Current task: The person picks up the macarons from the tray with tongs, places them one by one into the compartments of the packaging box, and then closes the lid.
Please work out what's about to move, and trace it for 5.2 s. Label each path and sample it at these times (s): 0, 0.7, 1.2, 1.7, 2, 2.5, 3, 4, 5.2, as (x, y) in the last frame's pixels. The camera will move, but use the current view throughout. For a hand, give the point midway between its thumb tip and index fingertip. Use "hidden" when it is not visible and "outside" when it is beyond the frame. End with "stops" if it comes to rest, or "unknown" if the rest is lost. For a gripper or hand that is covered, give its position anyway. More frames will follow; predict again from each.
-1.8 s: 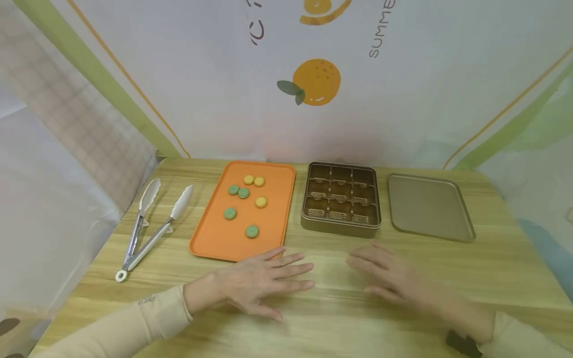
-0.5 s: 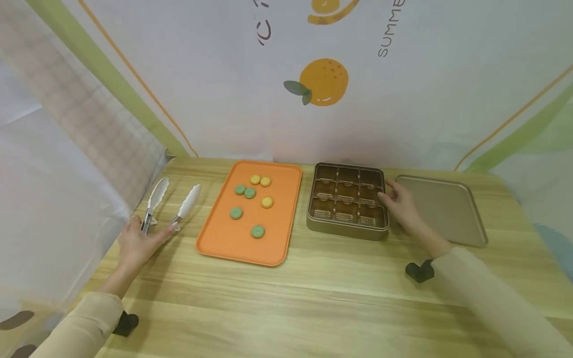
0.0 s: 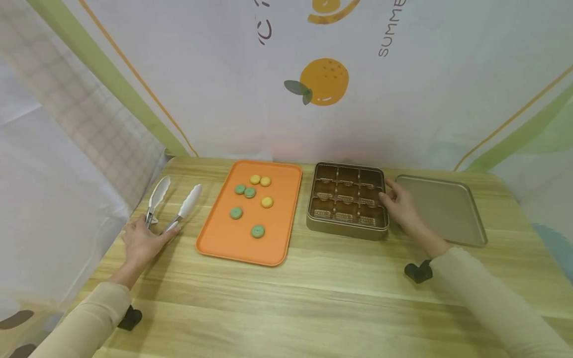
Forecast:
metal tongs with white tips: (162, 222) (163, 219) (190, 225) (207, 247) (206, 250) (209, 249) (210, 249) (226, 234) (284, 210)
green macaron: (258, 231) (258, 231) (258, 231) (258, 231) (258, 231) (258, 231) (259, 230) (275, 211) (325, 201)
left hand: (160, 227) (160, 222) (184, 228) (206, 249) (205, 253) (209, 253) (210, 253) (225, 236) (281, 213)

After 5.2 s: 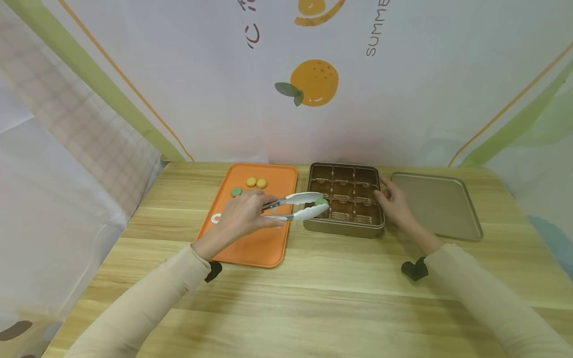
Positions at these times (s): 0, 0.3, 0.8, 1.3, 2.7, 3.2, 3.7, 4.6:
metal tongs with white tips: (278, 211) (281, 207) (282, 206) (277, 210) (187, 237) (188, 237) (189, 236) (240, 214)
green macaron: (321, 201) (322, 202) hidden hidden (317, 213) stops
green macaron: (232, 215) (232, 215) (232, 215) (232, 215) (232, 215) (232, 214) (232, 214) (288, 193)
left hand: (277, 214) (280, 212) (281, 212) (275, 214) (188, 238) (189, 239) (189, 238) (241, 216)

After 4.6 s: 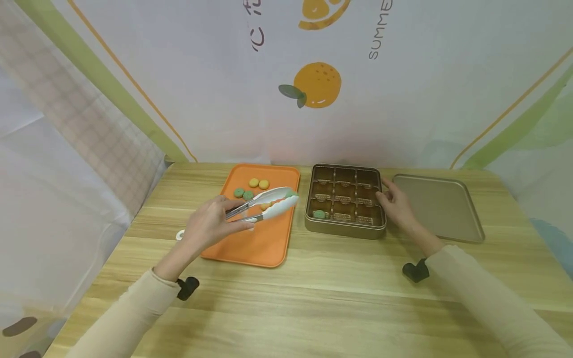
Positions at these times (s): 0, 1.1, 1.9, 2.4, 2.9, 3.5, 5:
metal tongs with white tips: (244, 214) (306, 210) (308, 209) (300, 213) (235, 215) (191, 211) (197, 205)
green macaron: (291, 194) (346, 205) hidden hidden (344, 218) stops
left hand: (244, 216) (305, 212) (307, 211) (298, 214) (234, 216) (190, 212) (195, 205)

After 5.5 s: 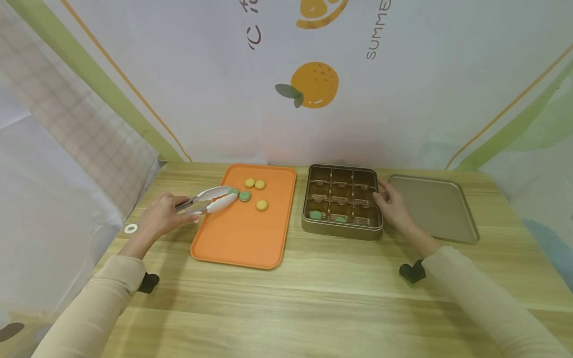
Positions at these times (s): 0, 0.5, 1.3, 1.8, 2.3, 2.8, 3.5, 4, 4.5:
metal tongs with white tips: (190, 209) (187, 211) (234, 205) (283, 206) (316, 210) (327, 210) (328, 209) (287, 206) (224, 209)
green macaron: (233, 192) (231, 191) (283, 188) (335, 195) (365, 208) (372, 211) (364, 216) (359, 220) (359, 220)
left hand: (189, 209) (186, 212) (233, 207) (283, 208) (314, 213) (326, 211) (325, 212) (287, 208) (222, 210)

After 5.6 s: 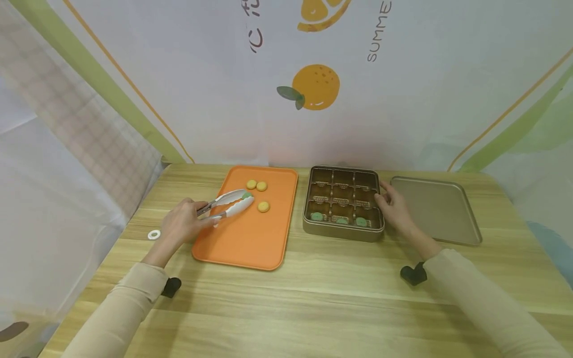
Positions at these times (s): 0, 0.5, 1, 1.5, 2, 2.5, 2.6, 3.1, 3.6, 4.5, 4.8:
metal tongs with white tips: (209, 213) (209, 213) (216, 209) (250, 201) (278, 197) (286, 195) (287, 194) (288, 194) (287, 194) (238, 210) (226, 218)
green macaron: (246, 196) (246, 196) (256, 188) (294, 183) (318, 187) (323, 188) (323, 188) (324, 189) (323, 192) (321, 198) (321, 198)
left hand: (207, 212) (208, 213) (216, 209) (251, 200) (277, 199) (285, 197) (286, 197) (288, 197) (287, 198) (237, 212) (226, 220)

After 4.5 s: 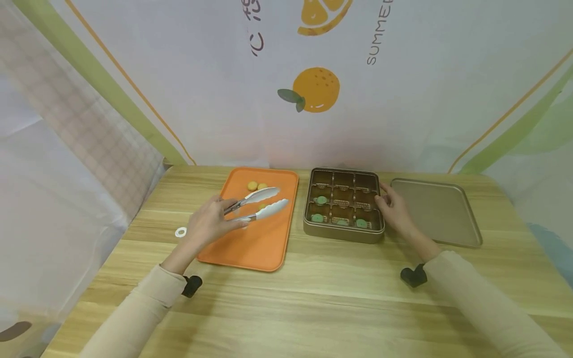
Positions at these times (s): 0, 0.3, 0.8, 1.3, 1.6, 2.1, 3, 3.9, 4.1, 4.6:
metal tongs with white tips: (239, 212) (227, 219) (225, 222) (226, 221) (226, 221) (226, 221) (222, 222) (247, 205) (267, 202) (299, 197)
yellow macaron: (262, 208) (262, 208) (262, 208) (262, 208) (262, 208) (262, 208) (263, 207) (291, 187) (311, 184) (340, 188)
left hand: (238, 214) (227, 221) (223, 223) (224, 223) (225, 224) (225, 223) (221, 224) (248, 207) (266, 202) (298, 199)

